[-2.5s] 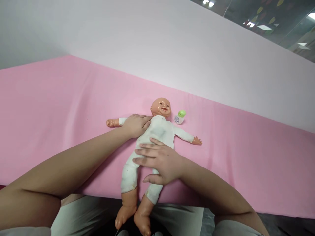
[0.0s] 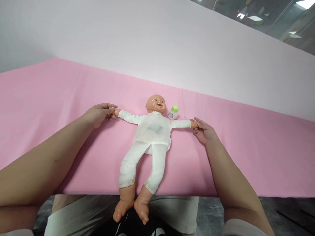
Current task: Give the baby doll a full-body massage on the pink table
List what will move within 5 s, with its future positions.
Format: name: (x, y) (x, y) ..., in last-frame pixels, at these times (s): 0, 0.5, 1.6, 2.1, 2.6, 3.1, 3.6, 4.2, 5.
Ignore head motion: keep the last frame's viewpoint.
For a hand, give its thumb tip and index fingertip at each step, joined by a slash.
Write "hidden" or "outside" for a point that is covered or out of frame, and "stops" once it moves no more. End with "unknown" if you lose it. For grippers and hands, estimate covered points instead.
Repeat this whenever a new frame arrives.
right hand: (196, 124)/(195, 119) (194, 124)/(195, 121) (192, 123)/(194, 126) (192, 126)/(191, 123) (192, 121)/(193, 127) (192, 126)/(191, 123) (191, 121)/(193, 126) (192, 126)/(191, 124) (191, 125)/(190, 123)

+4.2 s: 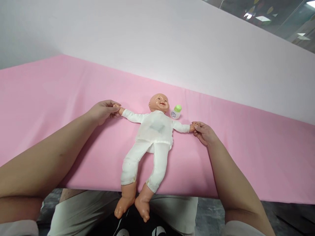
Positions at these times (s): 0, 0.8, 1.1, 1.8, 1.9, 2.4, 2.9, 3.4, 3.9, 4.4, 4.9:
left hand: (122, 109)/(120, 106) (121, 109)/(120, 105) (120, 107)/(119, 107) (122, 109)/(121, 106) (122, 108)/(121, 107) (120, 107)/(121, 104) (128, 110)/(126, 109) (146, 137)/(155, 131) (132, 112)/(129, 110) (134, 113)/(131, 109) (144, 132)/(151, 128)
right hand: (194, 126)/(194, 124) (194, 125)/(193, 123) (192, 124)/(195, 126) (192, 128)/(193, 125) (191, 126)/(194, 127) (195, 122)/(194, 122) (189, 124)/(189, 125) (170, 139)/(161, 133) (190, 121)/(193, 117) (185, 125)/(194, 114) (170, 136)/(163, 132)

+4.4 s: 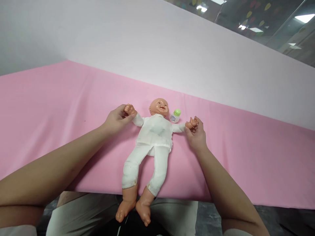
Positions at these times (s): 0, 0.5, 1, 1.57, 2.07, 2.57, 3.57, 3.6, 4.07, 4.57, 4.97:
left hand: (135, 117)/(133, 113) (145, 135)/(152, 131) (130, 117)/(126, 116) (144, 131)/(148, 126) (139, 122)/(140, 115) (126, 114)/(123, 110) (133, 117)/(132, 110) (131, 115)/(129, 109) (125, 111)/(121, 109) (147, 138)/(152, 132) (142, 126)/(143, 122)
right hand: (184, 129)/(193, 118) (170, 140)/(163, 135) (187, 127)/(194, 121) (172, 138)/(171, 130) (180, 131)/(184, 120) (190, 126)/(194, 123) (185, 128)/(191, 119) (188, 126)/(194, 118) (190, 125)/(193, 122) (166, 143)/(161, 138) (178, 133)/(179, 124)

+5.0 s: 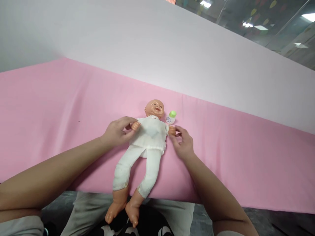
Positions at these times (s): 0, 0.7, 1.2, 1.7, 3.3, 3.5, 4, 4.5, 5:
left hand: (136, 128)/(138, 123) (126, 114)/(123, 110) (140, 139)/(148, 136) unknown
right hand: (172, 135)/(174, 127) (183, 127)/(189, 121) (161, 145)/(154, 141) (186, 125)/(190, 122) (184, 127)/(189, 125) (184, 128)/(190, 124) (186, 127)/(192, 123) (172, 129)/(172, 122) (170, 128)/(174, 122)

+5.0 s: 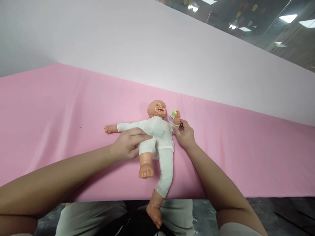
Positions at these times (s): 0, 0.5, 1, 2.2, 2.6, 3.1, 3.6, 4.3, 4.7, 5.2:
left hand: (145, 145)/(154, 139) (149, 160)/(155, 158) (143, 135)/(148, 135) (145, 142)/(152, 140) (141, 135)/(147, 137) (150, 165)/(159, 163) (146, 138)/(151, 139) (147, 147)/(155, 144) (150, 162)/(158, 159) (145, 136)/(146, 140)
right hand: (174, 127)/(177, 121) (185, 124)/(194, 121) (170, 131)/(167, 122) (177, 126)/(180, 116) (170, 130)/(168, 122) (186, 123)/(191, 120) (172, 131)/(170, 121) (188, 124)/(193, 120) (188, 123)/(195, 120) (168, 131)/(165, 125)

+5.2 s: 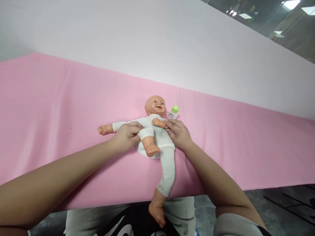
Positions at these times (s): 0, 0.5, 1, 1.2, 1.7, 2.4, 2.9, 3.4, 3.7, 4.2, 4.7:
left hand: (143, 135)/(145, 139) (148, 156)/(156, 154) (147, 149)/(154, 148) (143, 136)/(148, 136) (144, 142)/(150, 141) (145, 148)/(152, 146) (142, 136)/(144, 138) (149, 164)/(155, 162) (147, 146)/(154, 144) (145, 136)/(147, 139) (150, 164)/(153, 163)
right hand: (167, 129)/(164, 122) (187, 119)/(193, 111) (185, 120)/(191, 113) (172, 126)/(170, 118) (175, 123)/(178, 116) (183, 120)/(188, 114) (173, 126)/(171, 119) (186, 120)/(191, 117) (183, 119)/(189, 116) (172, 125)/(172, 119) (184, 122)/(187, 116)

